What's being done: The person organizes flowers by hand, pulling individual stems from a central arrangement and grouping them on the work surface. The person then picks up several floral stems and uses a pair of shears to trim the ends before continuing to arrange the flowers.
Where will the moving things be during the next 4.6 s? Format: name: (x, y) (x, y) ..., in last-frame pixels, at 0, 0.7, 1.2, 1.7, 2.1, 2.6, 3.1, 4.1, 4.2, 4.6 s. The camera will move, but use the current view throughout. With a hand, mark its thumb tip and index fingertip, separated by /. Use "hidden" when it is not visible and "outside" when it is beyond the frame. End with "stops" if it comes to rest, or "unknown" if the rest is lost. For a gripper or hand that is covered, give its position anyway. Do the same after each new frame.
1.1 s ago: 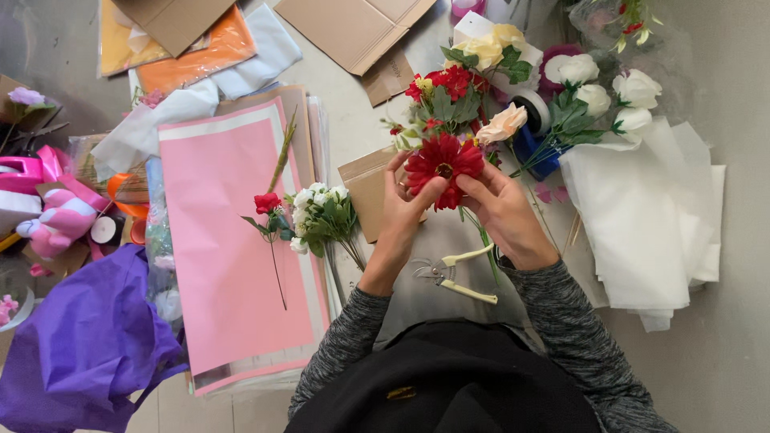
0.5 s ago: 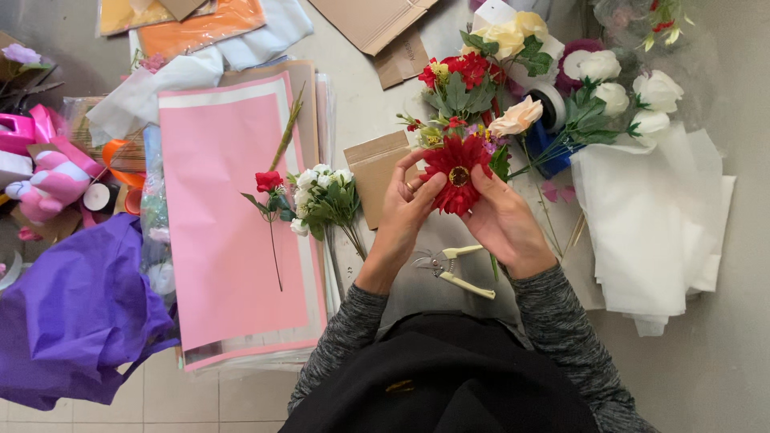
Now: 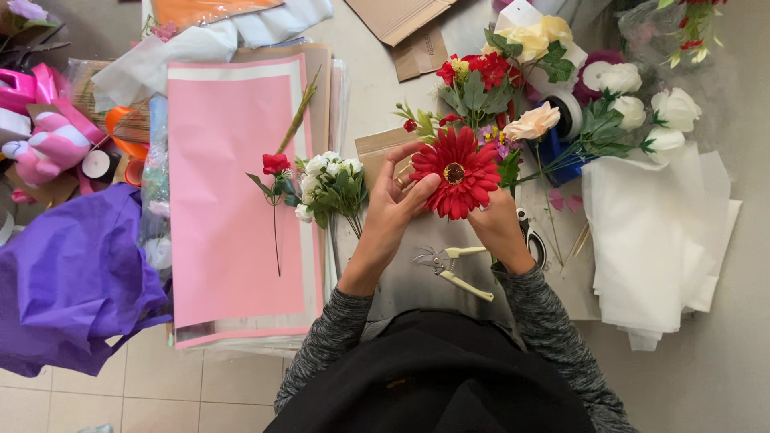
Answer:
red gerbera flower stem: (455, 173) (515, 128) (508, 183) (610, 124) (479, 102) (440, 125) (429, 141) (407, 141) (410, 142) (403, 139)
cardboard-wrapped foam block: (383, 156) (383, 156) (402, 175) (423, 151) (393, 174) (374, 176) (368, 180) hidden hidden hidden
left hand: (434, 183)/(419, 150) (402, 191)/(383, 172) (418, 182)/(352, 135) (421, 176)/(391, 138) (413, 187)/(389, 152) (414, 185)/(398, 151) (416, 181)/(398, 154) (407, 178)/(399, 172) (410, 181)/(401, 174) (408, 180)/(399, 168)
right hand: (465, 204)/(467, 212) (465, 191)/(458, 184) (504, 204)/(504, 186) (488, 164)/(482, 159) (410, 151)/(399, 153) (402, 168)/(395, 160) (399, 169)/(395, 162) stops

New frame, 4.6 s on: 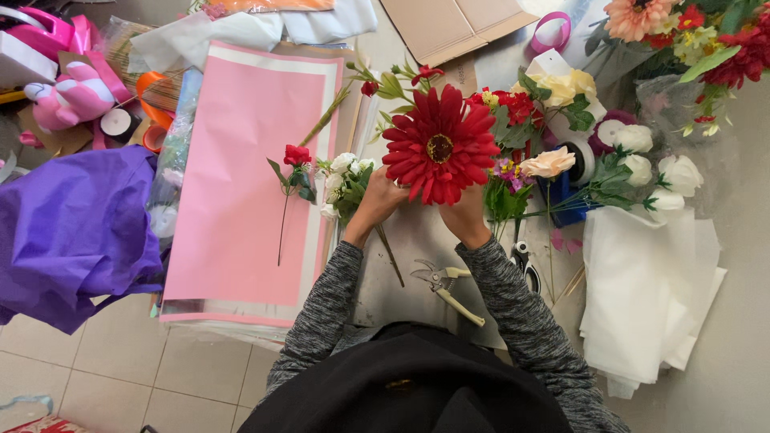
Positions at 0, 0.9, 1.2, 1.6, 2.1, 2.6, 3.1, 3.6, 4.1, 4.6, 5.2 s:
red gerbera flower stem: (439, 148) (467, 150) (462, 155) (453, 163) (437, 172) (453, 159) (448, 155) (446, 169) (442, 167) (442, 163) (428, 154)
cardboard-wrapped foam block: hidden (411, 175) (408, 175) (408, 175) (408, 176) (408, 177) hidden hidden hidden hidden (468, 176)
left hand: (430, 190)/(423, 176) (431, 194)/(424, 162) (436, 191)/(426, 158) (433, 191)/(426, 160) (429, 191)/(424, 160) (436, 193)/(427, 160) (434, 192)/(425, 159) (433, 192)/(425, 155) (430, 191)/(424, 165) (430, 194)/(424, 169) (423, 182)/(428, 173)
right hand: (425, 173)/(427, 173) (432, 172)/(435, 175) (433, 174)/(435, 179) (433, 174)/(437, 180) (435, 179)/(439, 187) (437, 178)/(442, 188) (441, 177)/(446, 188) (439, 180)/(444, 193) (441, 183)/(446, 197) (440, 188)/(450, 198) (553, 213)/(560, 210)

